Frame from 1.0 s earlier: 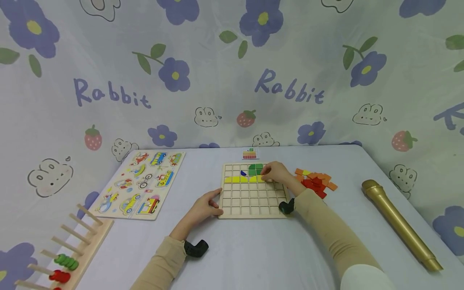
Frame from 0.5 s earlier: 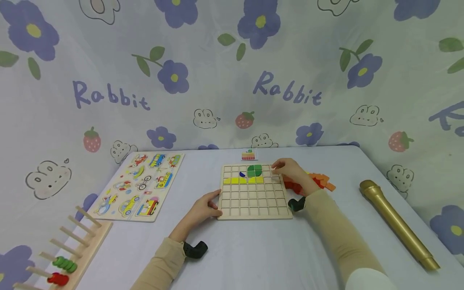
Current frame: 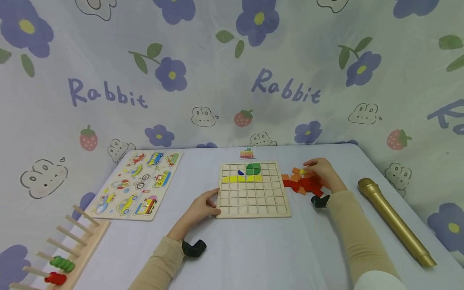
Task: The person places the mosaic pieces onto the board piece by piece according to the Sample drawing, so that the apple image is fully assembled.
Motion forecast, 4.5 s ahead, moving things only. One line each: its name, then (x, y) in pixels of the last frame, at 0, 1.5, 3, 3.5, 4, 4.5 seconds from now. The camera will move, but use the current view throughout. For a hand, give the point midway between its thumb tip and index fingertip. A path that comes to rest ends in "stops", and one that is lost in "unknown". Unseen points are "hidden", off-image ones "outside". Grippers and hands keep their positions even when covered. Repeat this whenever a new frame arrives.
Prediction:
yellow square tile: (303, 172) (265, 177) stops
orange square tile: (329, 185) (329, 185) (329, 185) (310, 170) (270, 181) (267, 184)
right hand: (302, 168) (261, 177) (328, 188) (308, 170) (267, 181) (265, 184)

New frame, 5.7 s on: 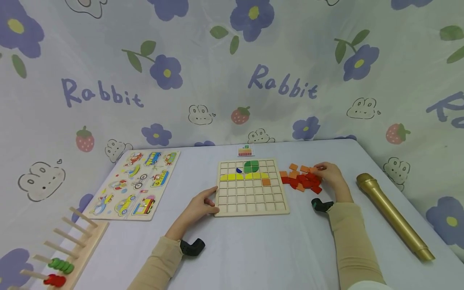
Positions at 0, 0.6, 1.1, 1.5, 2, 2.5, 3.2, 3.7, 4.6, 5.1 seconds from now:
orange square tile: (314, 170) (276, 170) (260, 182) stops
orange square tile: (322, 172) (322, 172) (322, 172) (322, 172) (322, 172) (322, 171) (313, 167) (270, 172) (249, 183) (249, 183)
right hand: (313, 170) (272, 168) (258, 180) (255, 182) (271, 170) (320, 167) (310, 166) (267, 170) (246, 183) (268, 169)

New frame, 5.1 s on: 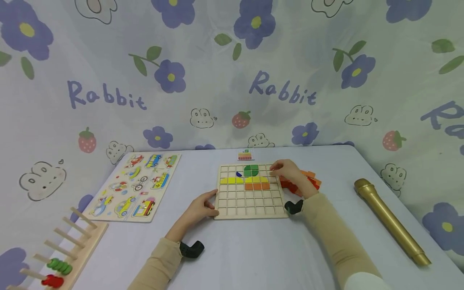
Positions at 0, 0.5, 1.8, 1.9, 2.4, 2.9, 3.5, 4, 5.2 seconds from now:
orange square tile: (311, 175) hidden (244, 182) (241, 185) stops
orange square tile: (303, 173) (303, 173) (303, 173) (303, 173) (303, 173) (303, 173) (303, 173) (285, 167) (231, 186)

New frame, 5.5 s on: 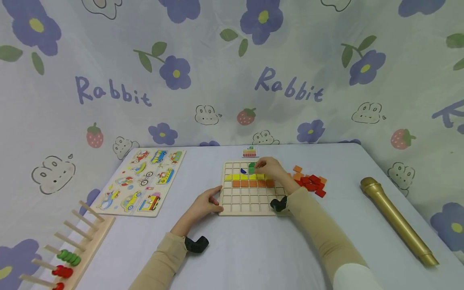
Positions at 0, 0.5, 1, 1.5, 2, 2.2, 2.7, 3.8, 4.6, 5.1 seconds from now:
orange square tile: (297, 169) (297, 168) (294, 165) (260, 169) (229, 180) stops
orange square tile: (323, 180) (323, 180) (323, 180) (323, 180) (323, 180) (323, 180) (323, 180) (323, 180) (322, 182) (317, 169)
right hand: (251, 172) (294, 166) (289, 164) (255, 167) (225, 180) (223, 183) (227, 178) (318, 179) (320, 184) (313, 168)

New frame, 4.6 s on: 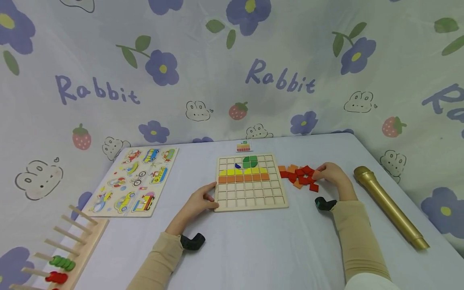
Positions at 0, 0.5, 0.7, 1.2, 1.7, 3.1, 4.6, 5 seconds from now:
orange square tile: (316, 174) (310, 162) (297, 162) (269, 172) (274, 172) (266, 184) stops
right hand: (314, 176) (307, 161) (295, 161) (267, 172) (272, 170) (304, 164) (301, 169) (305, 164)

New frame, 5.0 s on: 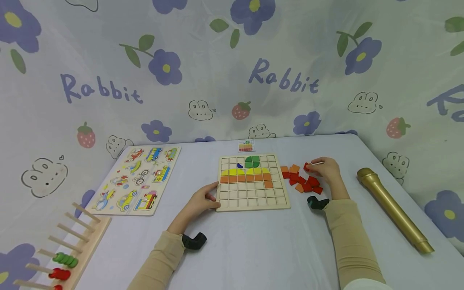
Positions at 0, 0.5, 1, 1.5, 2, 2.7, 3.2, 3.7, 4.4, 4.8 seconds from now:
orange square tile: (308, 168) (293, 160) (259, 183) stops
orange square tile: (294, 168) (294, 168) (294, 168) (294, 168) (291, 167) (285, 166) (253, 181) (250, 186) stops
right hand: (308, 165) (292, 158) (256, 181) (256, 184) (281, 165) (280, 165) (251, 179) (246, 185) (290, 166) (289, 166)

